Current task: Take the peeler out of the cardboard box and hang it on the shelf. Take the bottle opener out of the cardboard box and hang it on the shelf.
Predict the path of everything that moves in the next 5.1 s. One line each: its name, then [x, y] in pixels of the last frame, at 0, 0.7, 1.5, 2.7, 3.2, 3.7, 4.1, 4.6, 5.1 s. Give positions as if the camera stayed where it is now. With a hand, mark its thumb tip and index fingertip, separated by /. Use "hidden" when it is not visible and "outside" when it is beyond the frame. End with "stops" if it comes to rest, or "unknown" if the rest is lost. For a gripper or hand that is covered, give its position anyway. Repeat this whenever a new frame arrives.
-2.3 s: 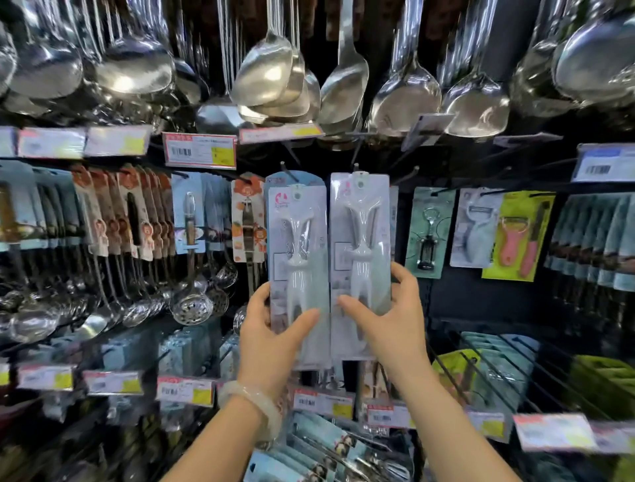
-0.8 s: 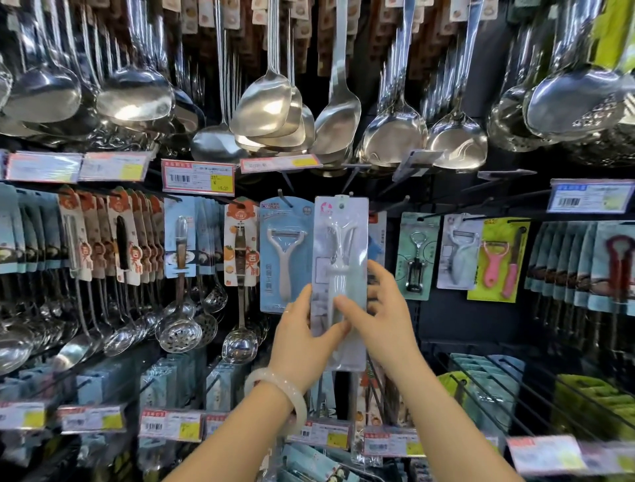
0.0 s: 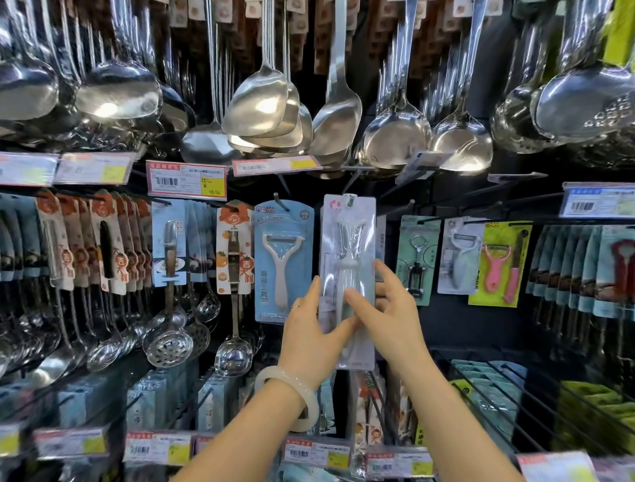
pale peeler in lilac pack: [348, 280] [331, 256] stops
left hand: [361, 314]/[318, 269] outside/[392, 429] outside outside outside outside outside outside outside
right hand: [346, 289]/[369, 253] [423, 466]/[425, 418] unknown

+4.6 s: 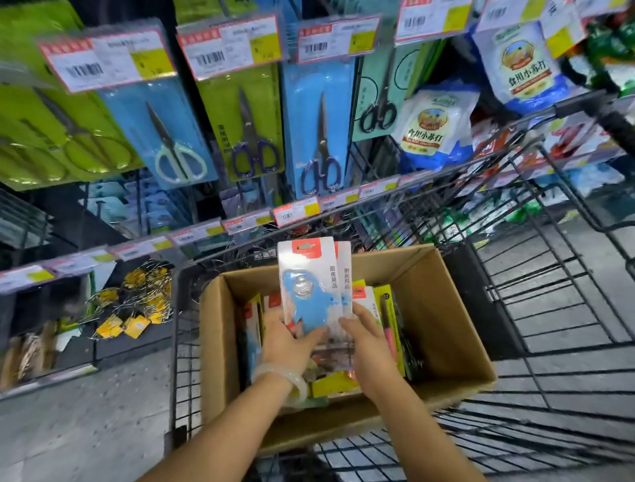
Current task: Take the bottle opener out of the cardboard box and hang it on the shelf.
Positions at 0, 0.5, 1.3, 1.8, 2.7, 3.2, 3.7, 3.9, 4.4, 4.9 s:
blue dolphin bottle opener pack: [343, 298] [304, 313] outside hidden hidden hidden hidden hidden hidden hidden
blue dolphin bottle opener pack: [311, 301] [255, 320] outside hidden hidden hidden hidden hidden hidden hidden
left hand: [328, 331]/[302, 316] [254, 340]/[247, 323] outside unknown
right hand: [337, 318]/[336, 303] [326, 313]/[323, 294] outside unknown

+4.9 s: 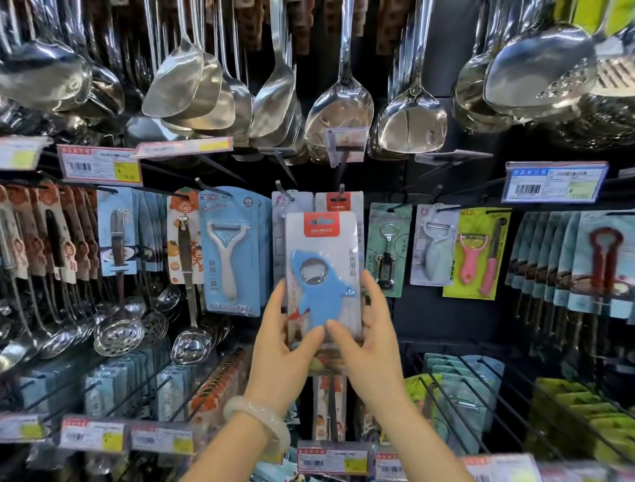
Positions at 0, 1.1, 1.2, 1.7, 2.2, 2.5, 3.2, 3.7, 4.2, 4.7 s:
blue dolphin bottle opener pack: [322, 290] [334, 246] stops
left hand: [323, 327]/[294, 277] [336, 352]/[312, 303] [342, 374]/[324, 326] outside/[474, 470] outside outside outside outside outside outside
right hand: [328, 320]/[359, 269] [346, 318]/[369, 277] [356, 349]/[374, 311] outside outside unknown

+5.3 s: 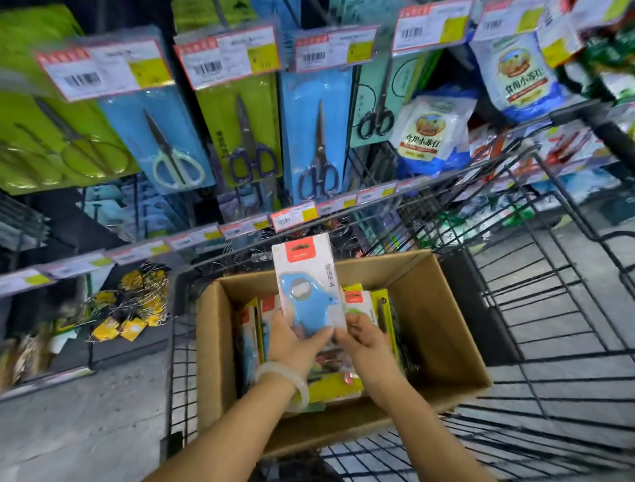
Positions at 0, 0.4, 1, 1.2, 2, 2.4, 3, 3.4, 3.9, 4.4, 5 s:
blue dolphin bottle opener pack: hidden [286, 277] outside outside hidden hidden hidden hidden hidden hidden hidden
blue dolphin bottle opener pack: [312, 301] [236, 302] outside outside hidden hidden hidden hidden hidden hidden hidden
left hand: [330, 331]/[303, 311] [267, 331]/[236, 303] outside outside unknown
right hand: [334, 330]/[329, 321] [301, 301]/[293, 305] outside outside unknown

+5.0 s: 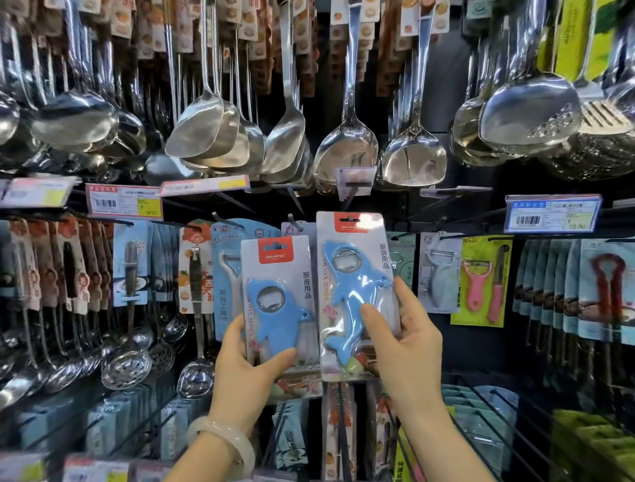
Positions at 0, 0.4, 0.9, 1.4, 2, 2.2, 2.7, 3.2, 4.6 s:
blue dolphin bottle opener pack: [357, 295] [355, 294] [344, 278] hidden hidden hidden hidden hidden hidden
blue dolphin bottle opener pack: [281, 316] [266, 318] [284, 324] [333, 304] [349, 286] [350, 285] [351, 286] [341, 272] hidden
left hand: [298, 353]/[267, 311] [285, 355]/[256, 314] [303, 359]/[271, 322] [342, 344]/[313, 301] [365, 319]/[339, 274] [370, 317]/[333, 271] [362, 320]/[333, 277] [337, 362]/[306, 319] unknown
right hand: [365, 309]/[392, 273] [361, 301]/[386, 271] [358, 303]/[380, 278] [341, 321]/[362, 275] [363, 293]/[385, 254] [364, 290]/[386, 250] [364, 289]/[384, 254] [353, 305]/[372, 272] unknown

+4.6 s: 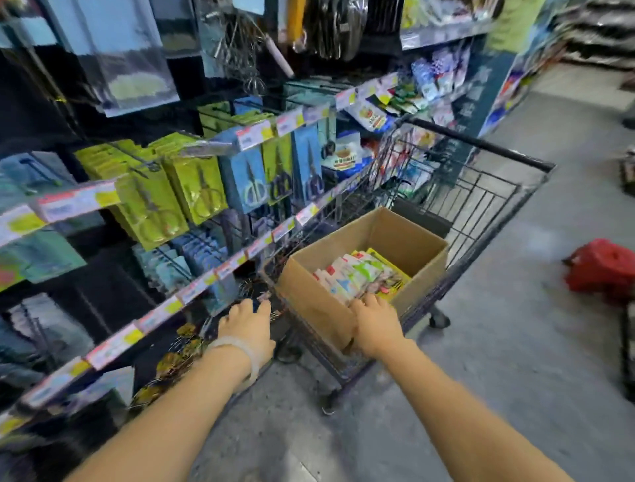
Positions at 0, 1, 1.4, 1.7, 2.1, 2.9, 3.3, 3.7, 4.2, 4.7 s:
green dolphin bottle opener pack: hidden hidden hidden hidden hidden [365, 241] [354, 243] [309, 261] [179, 386] outside
green dolphin bottle opener pack: hidden hidden [356, 267] [356, 267] [359, 268] [358, 242] [341, 247] [287, 283] outside outside
left hand: [277, 335]/[266, 296] [330, 269]/[326, 254] [352, 277]/[337, 266] [353, 283]/[335, 272] [358, 276]/[340, 272] [366, 251]/[354, 253] [351, 260]/[339, 258] [298, 296]/[279, 284] outside outside
right hand: [357, 325]/[354, 304] [373, 270]/[373, 264] [370, 279]/[368, 271] [367, 281]/[360, 272] [370, 273]/[368, 273] [373, 253]/[366, 250] [363, 245]/[358, 241] [317, 275]/[313, 256] [203, 401]/[187, 371] outside

